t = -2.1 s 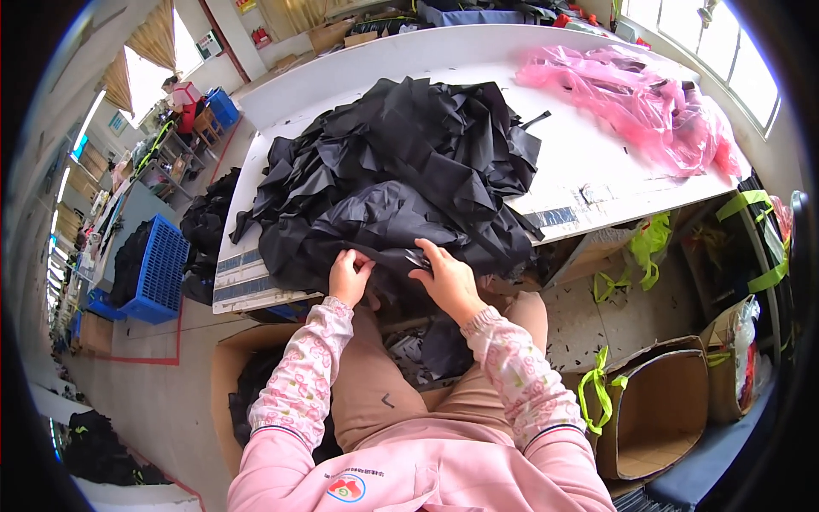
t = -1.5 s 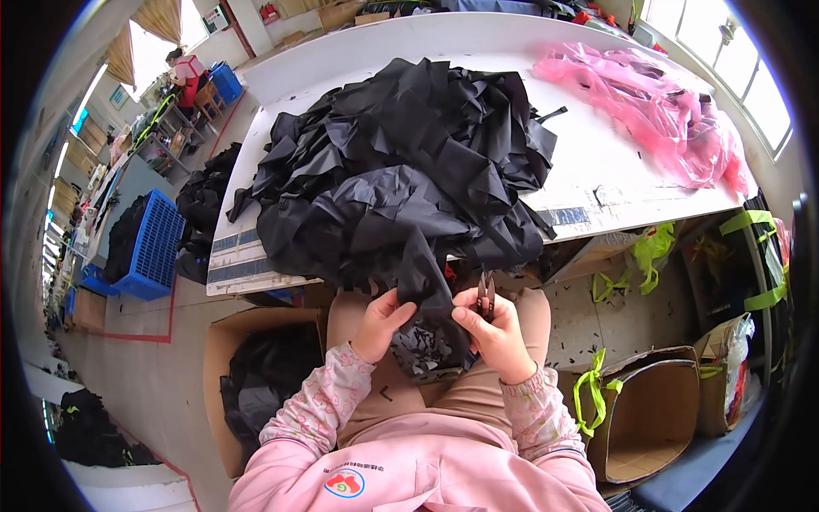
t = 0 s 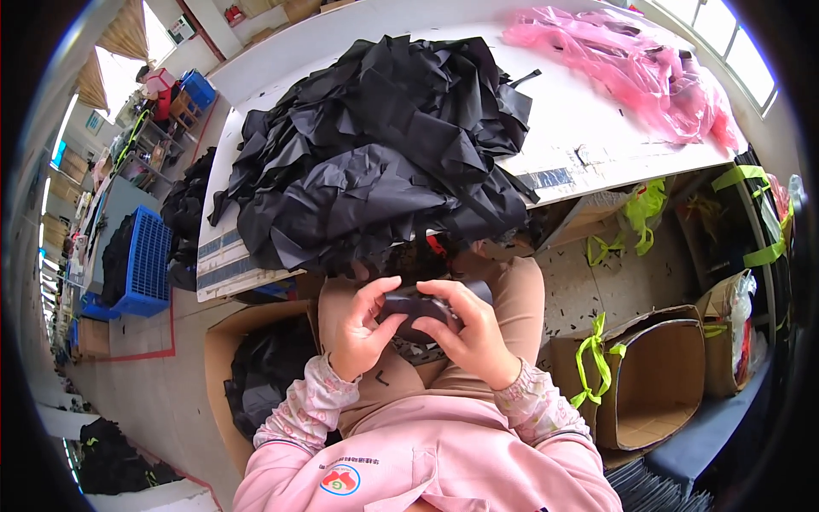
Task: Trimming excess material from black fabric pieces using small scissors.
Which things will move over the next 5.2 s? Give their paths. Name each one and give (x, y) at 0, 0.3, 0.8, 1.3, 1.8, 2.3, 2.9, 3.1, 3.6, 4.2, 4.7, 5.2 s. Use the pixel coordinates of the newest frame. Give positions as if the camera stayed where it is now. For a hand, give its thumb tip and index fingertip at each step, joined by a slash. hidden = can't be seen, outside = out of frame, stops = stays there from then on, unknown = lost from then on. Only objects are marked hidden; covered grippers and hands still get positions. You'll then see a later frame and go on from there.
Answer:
small metal thread snips: (442, 305) (436, 312) (441, 315) (439, 301) (446, 285) (428, 309) (414, 317) (417, 318) (422, 318) (434, 327) stops
black fabric piece: (420, 307) (418, 317) (414, 331) (424, 333) (429, 338) (408, 310) (410, 300) (412, 301) (416, 303) (422, 334) (424, 335) (429, 347)
left hand: (405, 318)/(396, 282) (407, 326)/(409, 308) (401, 316)/(408, 316) (416, 337)/(418, 318) (415, 330)/(414, 322) (398, 313)/(395, 303) (409, 323)/(402, 312) (410, 323)/(403, 314) (412, 329)/(408, 319) (410, 340)/(415, 331) (409, 341)/(414, 333) (416, 351)/(423, 341)
right hand: (427, 316)/(430, 289) (426, 319)/(434, 305) (426, 325)/(434, 314) (432, 317)/(441, 311) (423, 312)/(429, 302) (424, 330)/(428, 329) (406, 333)/(424, 328) (409, 334)/(426, 331) (415, 332)/(429, 332) (435, 345)/(455, 333) stops

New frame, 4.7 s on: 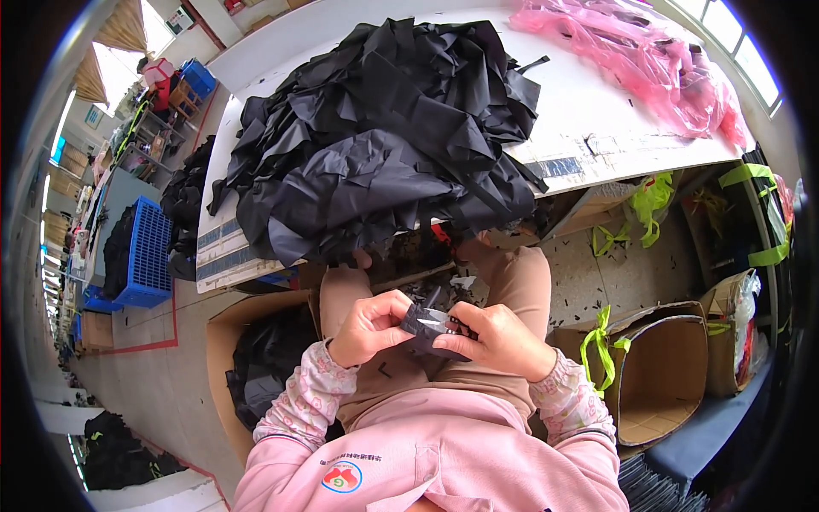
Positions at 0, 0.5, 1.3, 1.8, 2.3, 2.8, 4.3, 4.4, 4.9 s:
small metal thread snips: (442, 323) (439, 326) (445, 350) (445, 353) (439, 360) (452, 323) (434, 321) (433, 321) (468, 259)
black fabric piece: (427, 329) (432, 342) (426, 375) (426, 377) (427, 385) (436, 351) (430, 337) (429, 338) (320, 350)
left hand: (412, 336)/(417, 327) (419, 345)/(426, 335) (406, 364)/(408, 361) (407, 367)/(408, 363) (407, 376)/(407, 371) (420, 334)/(416, 328) (417, 325)/(411, 319) (414, 325)/(409, 317) (293, 401)/(289, 394)
right hand: (441, 346)/(462, 330) (439, 346)/(463, 331) (450, 373)/(465, 350) (448, 376)/(460, 352) (444, 379)/(456, 357) (448, 353)/(469, 335) (432, 339)/(458, 328) (432, 340)/(458, 329) (463, 274)/(478, 263)

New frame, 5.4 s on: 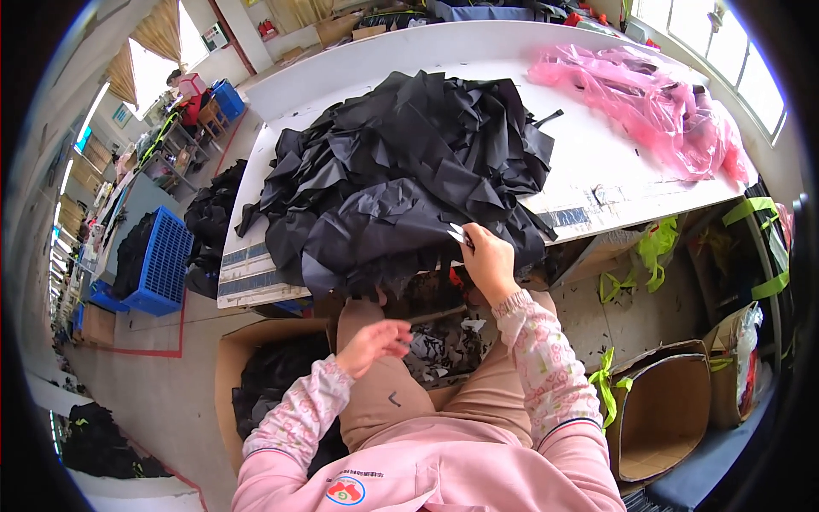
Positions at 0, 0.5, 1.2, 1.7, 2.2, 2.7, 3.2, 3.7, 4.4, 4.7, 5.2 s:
small metal thread snips: (461, 237) (521, 300) (501, 303) (486, 305) (515, 327) (573, 290) (593, 344) (575, 347) (542, 340) (538, 338) (532, 334)
black fabric piece: (403, 241) (460, 264) (532, 316) (463, 353) (440, 327) (469, 318) (502, 368) (509, 374) (486, 368) (481, 367) (480, 358)
bunch of black fabric pieces: hidden hidden hidden (381, 241) (381, 241) (381, 241) (381, 241) (349, 128) (346, 170) (346, 170) hidden
black fabric piece: hidden hidden hidden hidden hidden hidden hidden hidden (406, 239) (404, 245) (376, 97)
left hand: (395, 330)/(408, 329) (372, 227)/(398, 228) (384, 256)/(407, 281) (446, 331)/(440, 302) (393, 314)/(388, 297) (377, 301)/(396, 284) (435, 277)/(436, 281) (293, 103)/(296, 106) (378, 259)/(361, 195) (360, 246)/(363, 235) (317, 111)/(320, 88)
right hand: (465, 243)/(467, 236) (508, 290)/(516, 286) (549, 261)/(534, 251) (467, 310)/(457, 303) (481, 344)/(485, 335) (541, 293)/(536, 288) (573, 365)/(562, 364) (555, 364)/(543, 363) (518, 354)/(512, 353) (513, 351)/(511, 351) (508, 345)/(504, 345)

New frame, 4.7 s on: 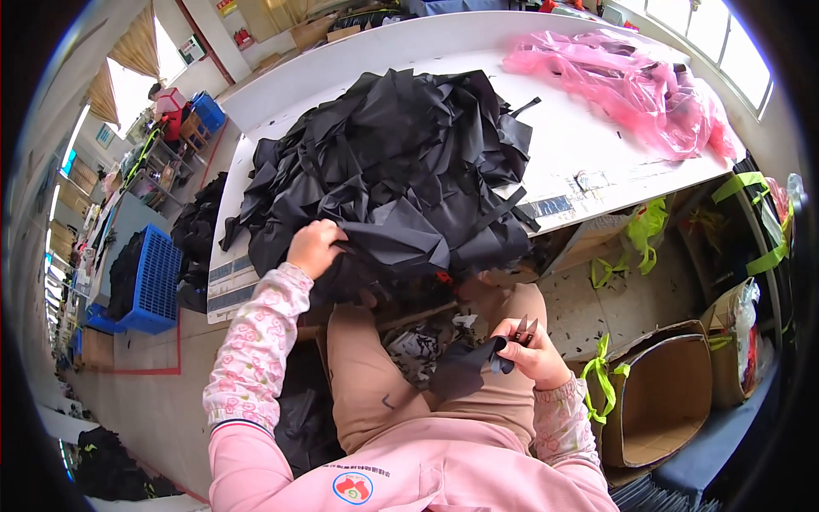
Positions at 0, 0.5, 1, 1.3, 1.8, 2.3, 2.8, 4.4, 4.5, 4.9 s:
small metal thread snips: (523, 333) (517, 329) (506, 329) (497, 302) (493, 275) (468, 320) (507, 289) (471, 330) (471, 330) (469, 337)
black fabric piece: (466, 366) (465, 357) (458, 362) (450, 342) (416, 307) (420, 318) (443, 334) (439, 336) (438, 339) (439, 362)
black fabric piece: (384, 247) (345, 101) (399, 169) (412, 181) stops
left hand: (341, 251)/(343, 241) (288, 120)/(289, 97) (328, 184)/(315, 166) (396, 320)/(415, 261) (395, 312)/(404, 302) (374, 341)/(417, 306) (406, 331)/(421, 318) (421, 340)/(419, 316) (421, 340)/(421, 321) (418, 334)/(420, 330)
right hand: (499, 348)/(497, 347) (493, 342)/(489, 342) (482, 345)/(482, 346) (466, 318)/(466, 319) (467, 263)/(472, 259) (435, 329)/(432, 307) (473, 297)/(475, 284) (447, 334)/(453, 325) (447, 334)/(453, 325) (442, 342)/(450, 336)

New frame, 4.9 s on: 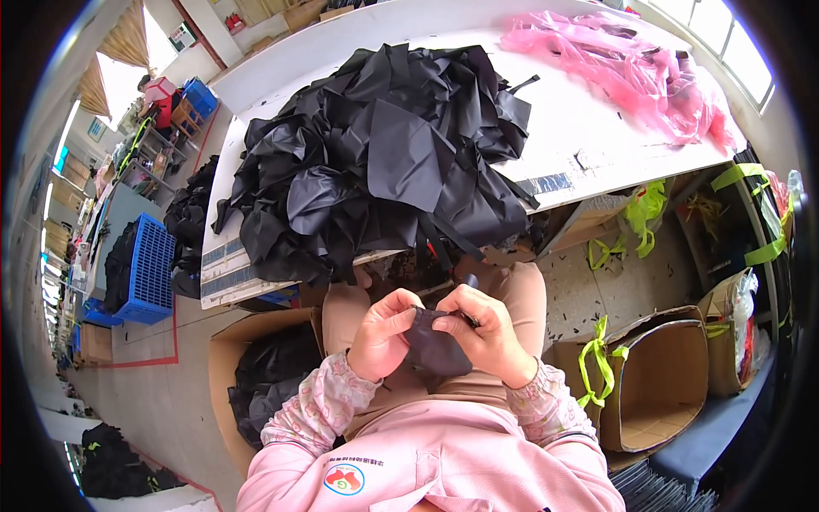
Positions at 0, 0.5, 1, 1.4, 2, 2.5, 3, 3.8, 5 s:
small metal thread snips: (466, 316) (462, 311) (459, 294) (442, 304) (418, 319) (426, 322) (435, 316) (437, 335) (442, 345)
black fabric piece: (435, 343) (440, 345) (442, 347) (419, 324) (411, 308) (415, 309) (418, 320) (430, 355) (424, 364)
left hand: (413, 314)/(415, 310) (428, 340)/(431, 321) (424, 342)/(428, 330) (402, 317)/(402, 308) (411, 329)/(409, 320) (414, 334)/(413, 325) (413, 335)/(414, 327) (415, 354)/(418, 347) (406, 356)/(409, 352)
right hand: (438, 322)/(446, 315) (439, 316)/(452, 316) (435, 322)/(432, 306) (437, 324)/(445, 313) (412, 340)/(425, 334) (419, 340)/(428, 332) (432, 334)/(441, 335) (436, 355)/(457, 342) (443, 365)/(460, 350)

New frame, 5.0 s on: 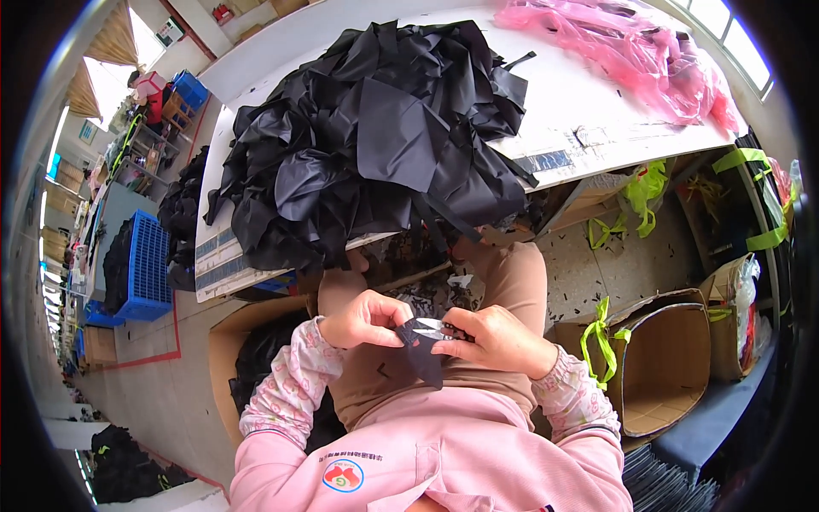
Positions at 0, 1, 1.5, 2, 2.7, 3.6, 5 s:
small metal thread snips: (439, 330) (437, 346) (434, 351) (450, 316) (436, 316) (432, 316) (500, 284)
black fabric piece: (421, 351) (410, 368) (407, 374) (416, 346) (423, 322) (422, 327) hidden
black fabric piece: (397, 136) (397, 136) (397, 136) (397, 136) (397, 136) (397, 136) (348, 270)
left hand: (402, 343)/(405, 338) (398, 358)/(405, 357) (402, 367)/(407, 365) (410, 332)/(420, 326) (414, 320)/(418, 312) (407, 324)/(411, 314) (274, 253)/(299, 235)
right hand: (441, 352)/(458, 335) (444, 365)/(453, 343) (440, 369)/(449, 348) (445, 340)/(461, 323) (432, 340)/(449, 323) (432, 335)/(455, 324) (460, 300)/(474, 247)

